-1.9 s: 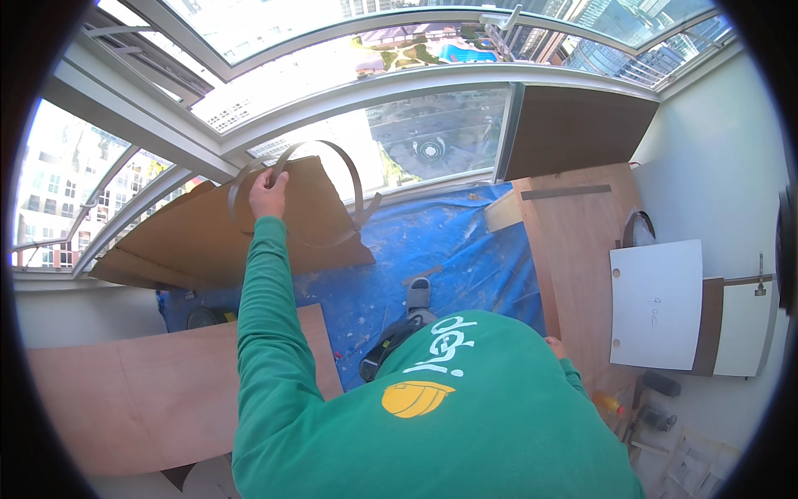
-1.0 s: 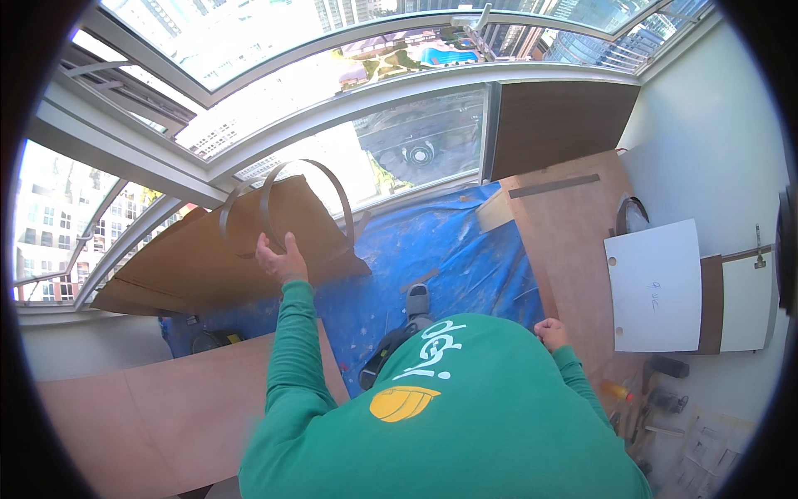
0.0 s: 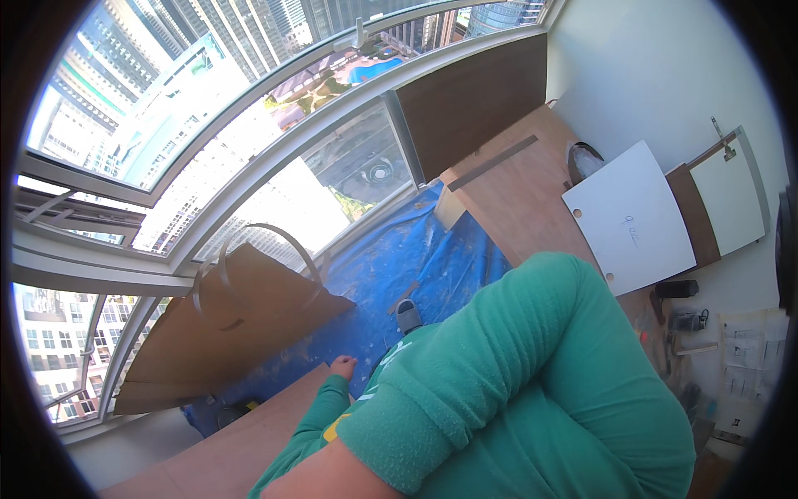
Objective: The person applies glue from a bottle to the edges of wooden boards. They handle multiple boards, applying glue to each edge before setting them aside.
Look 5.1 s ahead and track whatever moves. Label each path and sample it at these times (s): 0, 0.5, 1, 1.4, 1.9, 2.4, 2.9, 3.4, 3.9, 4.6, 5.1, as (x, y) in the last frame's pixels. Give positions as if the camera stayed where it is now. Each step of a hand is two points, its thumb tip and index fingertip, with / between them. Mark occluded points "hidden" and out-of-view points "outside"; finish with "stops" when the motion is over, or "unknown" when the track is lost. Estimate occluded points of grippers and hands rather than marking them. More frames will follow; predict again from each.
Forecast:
left hand: (356, 359)/(351, 358) (355, 343)/(352, 342) (361, 347)/(358, 349) (365, 360)/(364, 362) (363, 329)/(365, 339) (410, 290)/(412, 292) (446, 277)/(445, 282) (400, 210)/(426, 204) (348, 346)/(348, 350) (382, 312)/(386, 305) (356, 361)/(358, 363)
right hand: outside outside outside/(328, 491) (526, 308)/(523, 307) (541, 337)/(550, 346) (516, 321)/(512, 310) (446, 269)/(435, 254) (433, 228)/(426, 193) (537, 354)/(536, 346) (534, 348)/(535, 348) (532, 365)/(535, 363)

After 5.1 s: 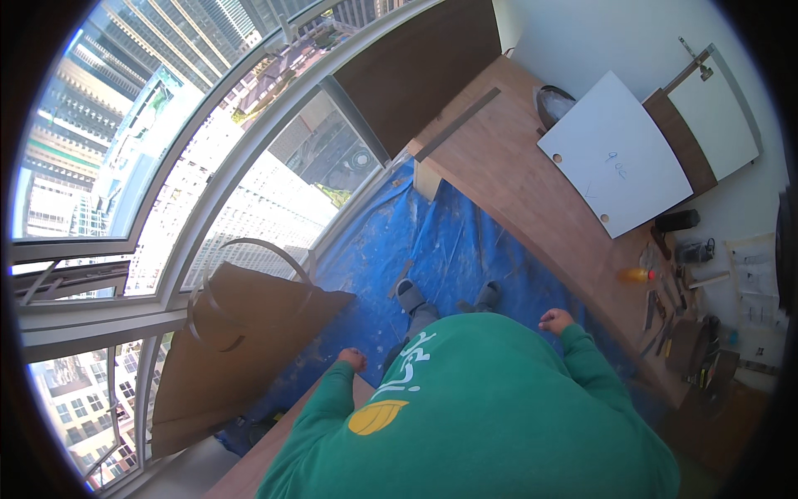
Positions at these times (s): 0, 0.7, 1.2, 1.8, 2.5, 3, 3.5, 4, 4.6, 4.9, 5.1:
left hand: (362, 354)/(365, 354) (399, 348)/(395, 345) (408, 325)/(401, 324) (357, 314)/(352, 317) (367, 299)/(361, 303) (369, 300)/(364, 304) (368, 299)/(362, 303) (368, 303)/(363, 306) (368, 308)/(371, 310) (369, 310)/(373, 312) (372, 313)/(372, 317)
right hand: (539, 323)/(542, 320) (571, 337)/(571, 339) (567, 345)/(568, 344) (546, 307)/(547, 308) (544, 311)/(546, 314) stops

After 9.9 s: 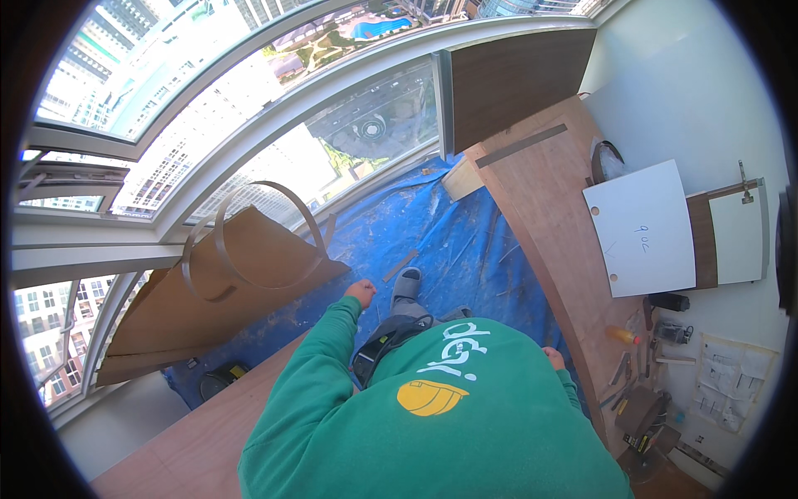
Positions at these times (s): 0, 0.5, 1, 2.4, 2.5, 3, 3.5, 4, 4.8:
left hand: (369, 291)/(372, 291) (372, 284)/(367, 287) (370, 281)/(364, 289) (370, 286)/(362, 293) (370, 286)/(361, 293) (369, 282)/(361, 289) (369, 281)/(361, 288) (371, 278)/(362, 285) (366, 271)/(357, 277)

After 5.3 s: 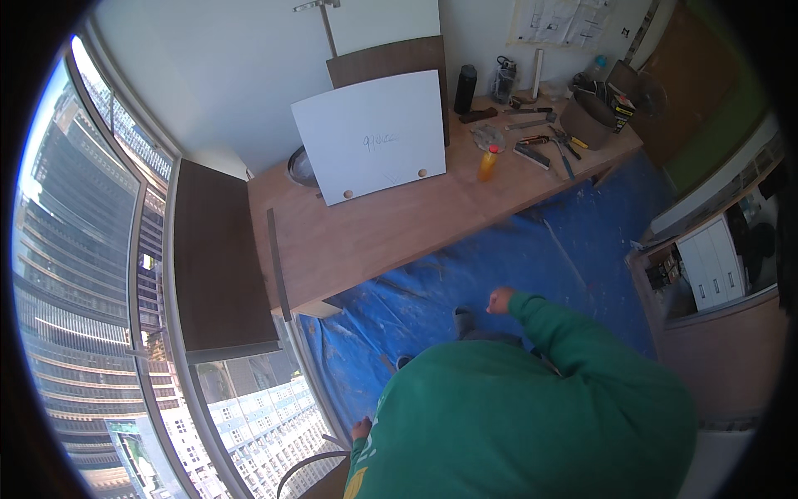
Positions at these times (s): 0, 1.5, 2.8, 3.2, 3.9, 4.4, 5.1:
white and wood-grain board marked 9 UC: (373, 137) (373, 137) (370, 138) (376, 148) (377, 157) (368, 149) (365, 149)
left hand: (368, 415)/(368, 422) (364, 320)/(365, 327) (314, 150)/(298, 163) (311, 175)/(291, 184) (308, 183)/(288, 195) (352, 128)/(315, 134) (342, 152)/(324, 143)
right hand: (487, 311)/(491, 310) (525, 268)/(527, 274) (427, 122)/(434, 121) (439, 127)/(440, 126) (440, 136)/(438, 135) (426, 144)/(417, 149) (441, 217)/(438, 221)

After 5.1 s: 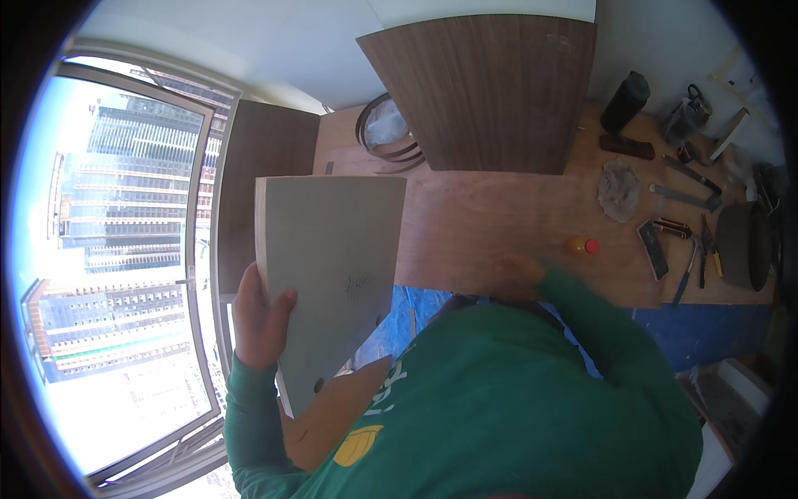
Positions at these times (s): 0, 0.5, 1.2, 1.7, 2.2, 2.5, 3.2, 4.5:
white and wood-grain board marked 9 UC: (332, 272) (331, 246) (353, 244) (362, 240) (416, 239) (454, 249) (471, 235) (477, 232)
amber glue bottle with red cap: (582, 247) (582, 247) (590, 250) (594, 340) (557, 412) (560, 425) (558, 457) (556, 426)
left hand: (286, 293)/(277, 263) (296, 244)/(291, 220) (336, 239)/(328, 203) (328, 307)/(328, 254) (402, 331)/(428, 311) (496, 333)/(526, 321) (555, 286)/(570, 265) (470, 314)/(489, 302)
right hand: (496, 270)/(495, 265) (574, 261)/(593, 243) (571, 246)/(588, 234) (587, 323)/(602, 317) (560, 394)/(568, 392) (558, 408)/(568, 406) (551, 451)/(564, 448) (547, 422)/(562, 416)

